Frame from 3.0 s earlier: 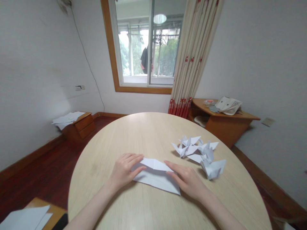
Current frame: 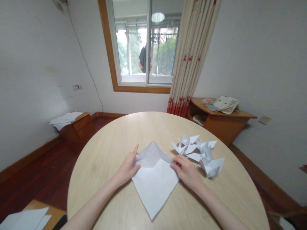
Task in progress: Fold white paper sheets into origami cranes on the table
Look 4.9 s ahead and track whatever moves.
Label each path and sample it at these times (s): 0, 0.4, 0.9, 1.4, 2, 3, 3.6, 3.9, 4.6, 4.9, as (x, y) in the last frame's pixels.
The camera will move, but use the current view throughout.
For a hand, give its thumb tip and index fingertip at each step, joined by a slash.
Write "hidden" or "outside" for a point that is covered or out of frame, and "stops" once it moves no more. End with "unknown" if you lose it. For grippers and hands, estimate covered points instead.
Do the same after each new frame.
white square paper sheet: (154, 176) (154, 175) (155, 175) (156, 186) (155, 190) (153, 180) stops
left hand: (138, 165)/(137, 144) (138, 163)/(138, 145) (139, 163)/(142, 148) (138, 158)/(145, 166) (150, 174)/(151, 177) (146, 173)/(153, 167) (148, 179)/(151, 164) (148, 180)/(150, 164) (147, 203)/(152, 164) (147, 201)/(152, 164)
right hand: (173, 163)/(171, 164) (172, 166)/(174, 166) (174, 163)/(172, 163) (172, 168)/(166, 168) (162, 176)/(160, 177) (157, 182)/(153, 167) (158, 182)/(154, 166) (158, 184)/(159, 164) (161, 195)/(157, 165) (160, 189)/(157, 165)

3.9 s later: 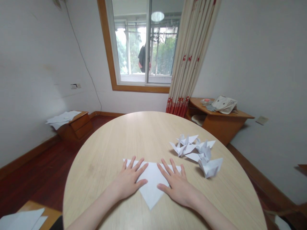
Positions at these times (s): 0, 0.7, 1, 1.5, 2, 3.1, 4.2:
left hand: (147, 180)/(148, 164) (145, 203)/(150, 164) (145, 202)/(150, 164) (143, 179)/(149, 159) (138, 165)/(145, 156) (142, 169)/(148, 167) (148, 179)/(149, 176)
right hand: (157, 184)/(157, 165) (159, 196)/(156, 165) (159, 189)/(156, 166) (161, 179)/(156, 167) (168, 167)/(161, 156) (163, 171)/(155, 160) (159, 178)/(153, 168)

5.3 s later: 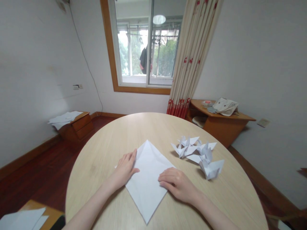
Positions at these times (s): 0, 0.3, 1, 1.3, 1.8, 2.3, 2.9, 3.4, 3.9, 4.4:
white square paper sheet: (147, 176) (149, 176) (151, 177) (153, 180) (154, 184) (154, 192) stops
left hand: (136, 168)/(137, 150) (138, 169)/(135, 145) (140, 169)/(136, 144) (139, 169)/(139, 146) (140, 167)/(149, 163) (144, 167)/(151, 172) (145, 186)/(152, 167) (147, 187)/(148, 164) (149, 187)/(149, 165) (150, 181)/(152, 165)
right hand: (160, 182)/(156, 184) (167, 172)/(161, 157) (167, 169)/(171, 148) (166, 169)/(168, 148) (172, 168)/(161, 166) (166, 184)/(158, 176) (163, 192)/(152, 175) (160, 195)/(154, 173) (163, 217)/(156, 172) (160, 201)/(156, 171)

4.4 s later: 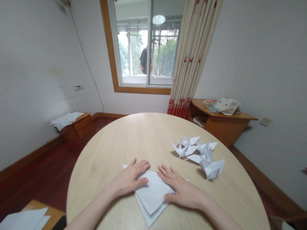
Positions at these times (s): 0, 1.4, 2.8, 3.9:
white square paper sheet: (153, 193) (153, 182) (151, 182) (152, 167)
left hand: (150, 181)/(152, 165) (138, 162)/(140, 147) (144, 177)/(149, 169) (146, 180)/(148, 173)
right hand: (161, 201)/(156, 172) (170, 167)/(165, 155) (167, 179)/(158, 178) (167, 200)/(155, 179)

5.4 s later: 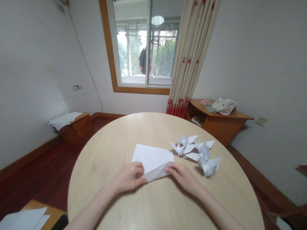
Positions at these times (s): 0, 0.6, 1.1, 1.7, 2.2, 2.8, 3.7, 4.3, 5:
white square paper sheet: (152, 164) (153, 164) (150, 168) (149, 168) (148, 168) (147, 166) stops
left hand: (147, 179)/(142, 182) (145, 177)/(141, 181) (147, 185)/(142, 182) (148, 185)/(149, 176) (150, 185)/(154, 175) (155, 192)/(160, 177) (153, 190)/(157, 174) stops
right hand: (166, 167)/(169, 176) (168, 163)/(169, 151) (163, 172)/(154, 166) (160, 175)/(155, 166) (161, 172)/(154, 162) (163, 170)/(160, 153) (164, 169)/(165, 173) (164, 183)/(164, 188) (167, 203)/(167, 206)

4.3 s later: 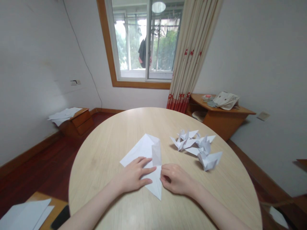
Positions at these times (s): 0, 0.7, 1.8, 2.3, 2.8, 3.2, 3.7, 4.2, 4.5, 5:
white square paper sheet: (145, 160) (146, 160) (141, 153) (144, 152) (146, 153) (146, 153) (145, 152) (146, 154) (145, 156) (144, 158)
left hand: (153, 182)/(157, 169) (152, 182)/(157, 169) (145, 167)/(145, 159) (150, 177)/(153, 164) (149, 179)/(153, 173) (138, 177)/(147, 175) (140, 158)/(141, 161) (139, 156)/(142, 151) (142, 158)/(146, 157) (148, 163)/(149, 163)
right hand: (163, 177)/(164, 182) (167, 196)/(167, 199) (158, 177)/(159, 182) (167, 166)/(156, 158) (163, 168)/(156, 165) (162, 167)/(157, 166) (162, 163)/(160, 167) (161, 164)/(163, 169) (158, 168)/(159, 172) (157, 171)/(158, 173)

